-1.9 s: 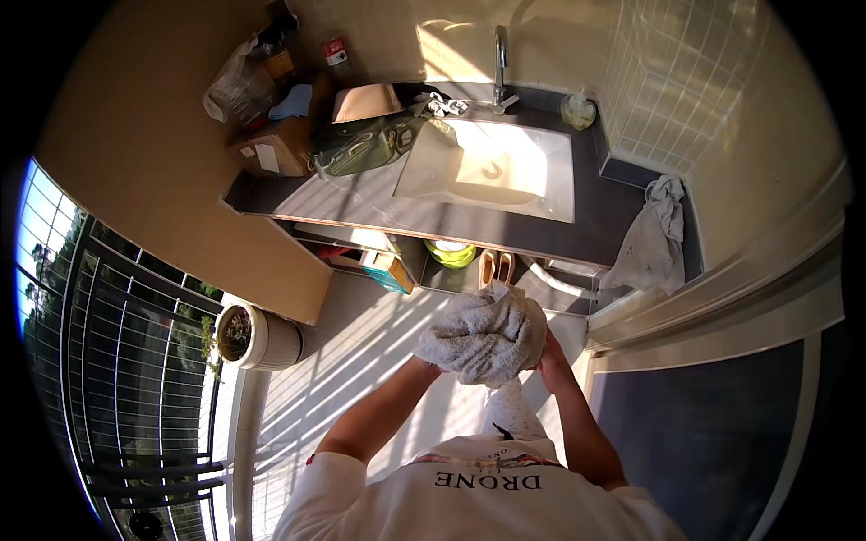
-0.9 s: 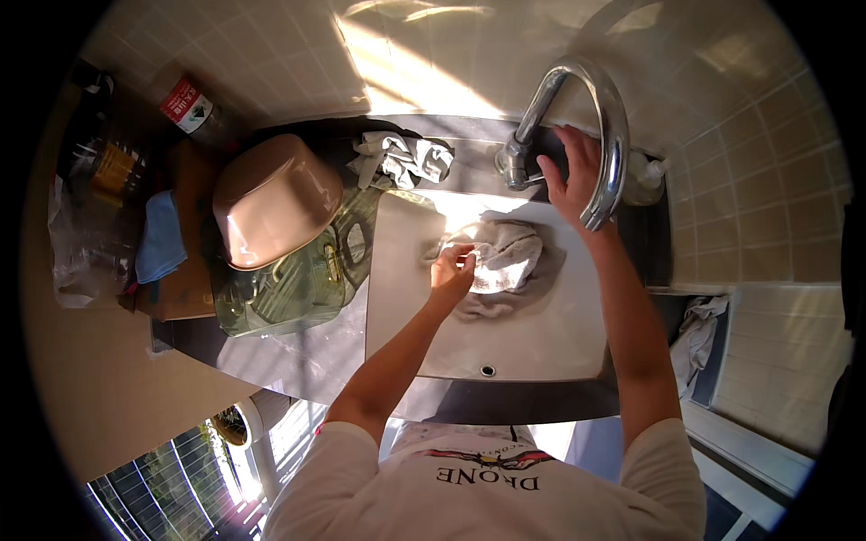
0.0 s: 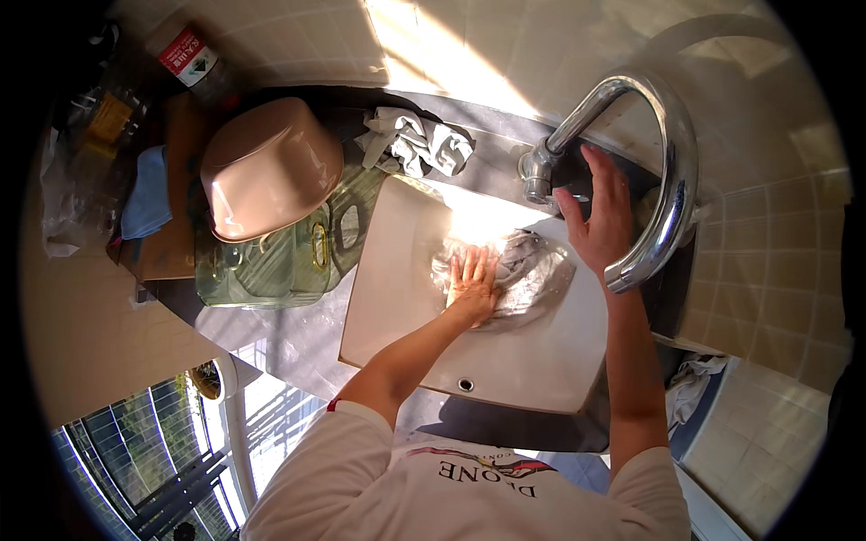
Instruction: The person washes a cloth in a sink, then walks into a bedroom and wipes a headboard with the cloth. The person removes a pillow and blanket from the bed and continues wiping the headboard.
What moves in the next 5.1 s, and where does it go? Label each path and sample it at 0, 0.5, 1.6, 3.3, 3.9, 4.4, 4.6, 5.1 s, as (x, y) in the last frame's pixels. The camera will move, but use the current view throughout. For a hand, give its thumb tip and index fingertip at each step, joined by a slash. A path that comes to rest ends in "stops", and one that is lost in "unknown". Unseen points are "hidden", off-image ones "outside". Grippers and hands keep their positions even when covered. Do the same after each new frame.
light gray wash cloth: (517, 276) (515, 281) (492, 276) (497, 309) (489, 269) (465, 274) (475, 283) (493, 268)
chrome gooseneck faucet: (643, 87) (654, 77) (652, 75) (646, 77) (586, 54) stops
left hand: (501, 290)/(496, 258) (503, 275)/(492, 244) (459, 248)/(442, 218) (635, 156)/(658, 203) (423, 154)/(422, 132) (453, 239)/(478, 248) (469, 249)/(489, 251) (468, 255)/(460, 241)
right hand: (565, 183)/(581, 160) (535, 198)/(559, 205) (539, 272)/(563, 251) (506, 319)/(517, 303) (502, 296)/(504, 279) (466, 279)/(471, 258) (425, 306)/(432, 294) (513, 267)/(522, 252)

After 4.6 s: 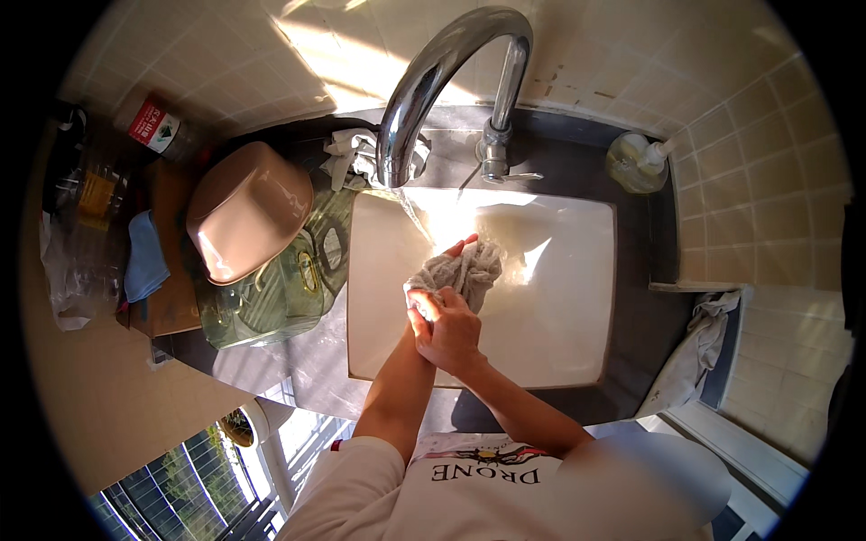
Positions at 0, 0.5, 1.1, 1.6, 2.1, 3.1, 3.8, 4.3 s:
light gray wash cloth: (459, 273) (476, 257) (470, 237) (459, 252) (479, 248) (424, 259) (468, 272) (519, 317)
left hand: (451, 245)/(471, 241) (452, 251)/(442, 239) (461, 240)/(451, 226) (432, 241)/(458, 241) (469, 261)/(455, 235) (424, 231)/(445, 231) (422, 241)/(423, 228) (522, 289)/(514, 248)
right hand: (417, 306)/(421, 293) (499, 252)/(504, 236) (478, 238)/(485, 223) (411, 252)/(422, 253) (472, 283)/(482, 251) (437, 227)/(440, 230) (536, 271)/(527, 253) (520, 260)/(530, 263)

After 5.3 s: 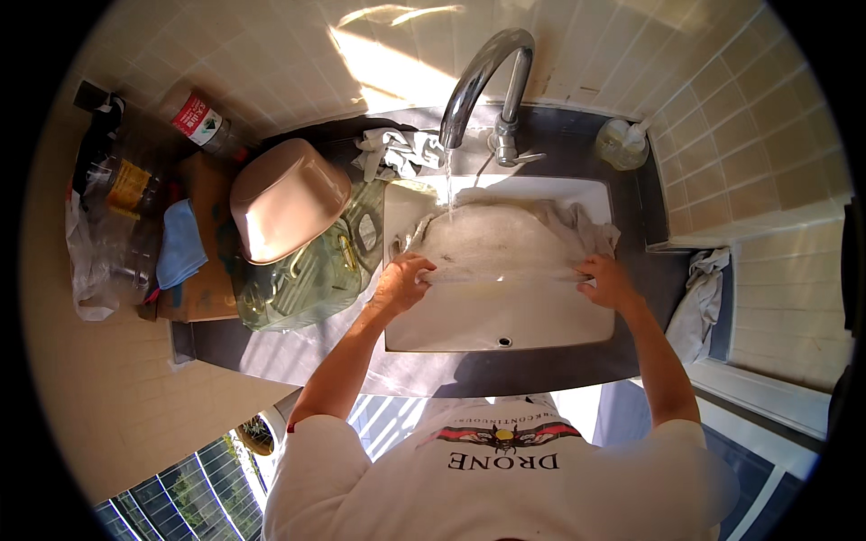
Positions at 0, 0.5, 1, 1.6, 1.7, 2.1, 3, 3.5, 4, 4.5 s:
light gray wash cloth: (503, 243) (497, 250) (504, 244) (525, 238) (531, 239) (499, 246) (501, 234) (502, 242) (489, 240) (477, 243)
left hand: (424, 273)/(431, 261) (445, 285)/(442, 283) (452, 284)/(447, 274) (462, 235)/(476, 243) (473, 239)/(483, 250) (484, 260)/(473, 233) (501, 248)/(503, 244) (492, 240)/(494, 240) (427, 205)/(449, 203) (452, 204)/(463, 214)
right hand: (586, 276)/(584, 264) (507, 278)/(502, 266) (478, 268)/(482, 271) (461, 228)/(463, 235) (473, 215)/(476, 224) (504, 262)/(511, 237) (541, 262)/(538, 249) (522, 235)/(515, 236) (434, 201)/(439, 211) (487, 192)/(494, 198)

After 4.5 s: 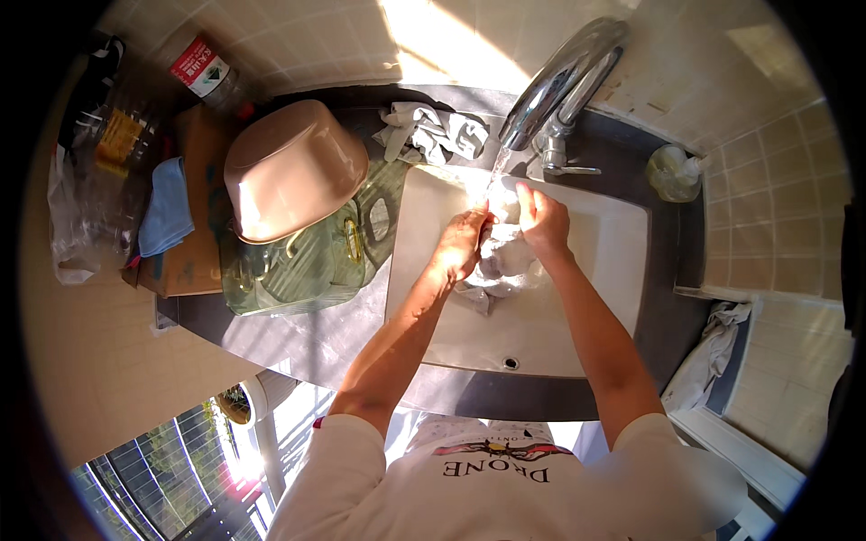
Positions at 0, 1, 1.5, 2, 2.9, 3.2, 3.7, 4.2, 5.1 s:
light gray wash cloth: (501, 250) (490, 249) (498, 233) (500, 231) (500, 239) (511, 245) (494, 236) (481, 256) (555, 204)
left hand: (481, 202)/(491, 215) (470, 226)/(501, 228) (480, 251)/(456, 221) (492, 231)/(486, 217) (482, 240)/(463, 219) (514, 246)/(503, 222) (461, 205)/(489, 206) (473, 220)/(490, 227) (463, 277)/(452, 261)
right hand: (523, 197)/(527, 203) (445, 270)/(464, 260) (526, 272)/(537, 240) (505, 232)/(520, 215) (524, 263)/(533, 238) (515, 257)/(523, 235) (456, 270)/(464, 247) (486, 210)/(493, 216) (565, 214)/(566, 184)

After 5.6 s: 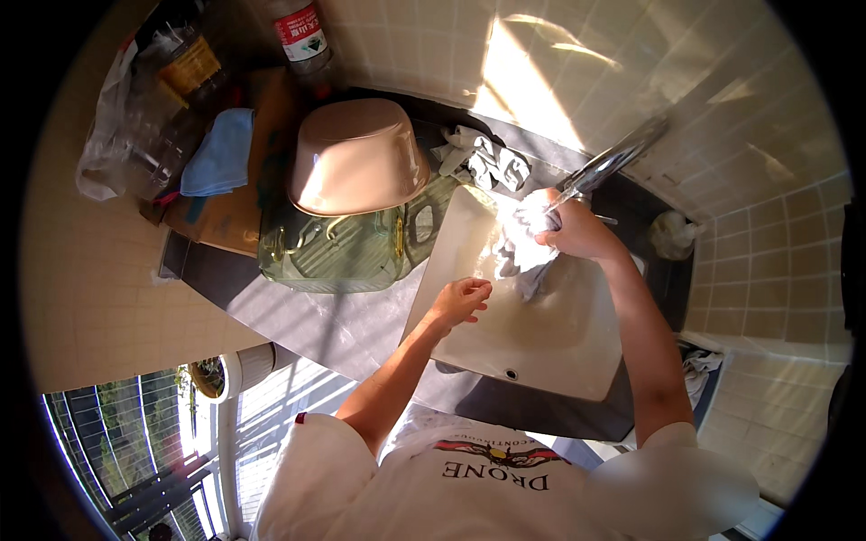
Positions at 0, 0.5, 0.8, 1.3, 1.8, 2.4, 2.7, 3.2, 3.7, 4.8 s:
light gray wash cloth: (522, 243) (515, 273) (534, 258) (534, 271) (540, 309) (556, 307) (564, 322) (564, 322) (633, 350) (550, 311)
left hand: (492, 285)/(489, 287) (493, 220)/(531, 238) (508, 233)/(542, 250) (516, 247)/(549, 254) (516, 291)/(557, 301) (556, 337)/(544, 310) (550, 357)/(546, 326) (548, 271)/(574, 284) (626, 361)/(653, 336) (534, 267)/(536, 271)
right hand: (541, 240)/(539, 203) (526, 337)/(503, 305) (562, 217)/(564, 208) (592, 235)/(590, 232) (585, 262)/(559, 260) (562, 259)/(552, 272) (577, 285)/(553, 298) (564, 348)/(577, 341) (630, 286)/(619, 308) (572, 337)/(594, 291)

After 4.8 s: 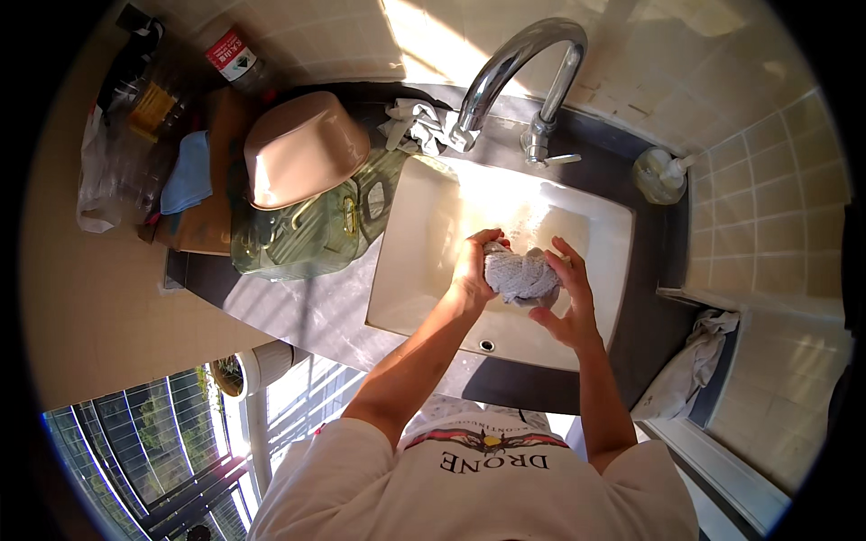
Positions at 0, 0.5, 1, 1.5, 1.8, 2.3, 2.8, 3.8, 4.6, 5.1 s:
light gray wash cloth: (520, 275) (559, 284) (571, 311) (537, 314) (567, 277) (485, 319) (505, 378) (599, 531) outside outside
left hand: (497, 229)/(499, 233) (573, 267)/(571, 255) (612, 390)/(611, 376) (576, 365)/(575, 354) (577, 272)/(565, 267) (468, 241)/(470, 252) (674, 134)/(704, 149) (610, 536)/(616, 525) outside outside
right hand: (535, 302)/(559, 248) (588, 280)/(578, 276) (536, 264)/(551, 301) (493, 296)/(514, 307) (524, 255)/(517, 246) (512, 287)/(490, 257) (533, 306)/(502, 305) (606, 539)/(618, 527) outside outside

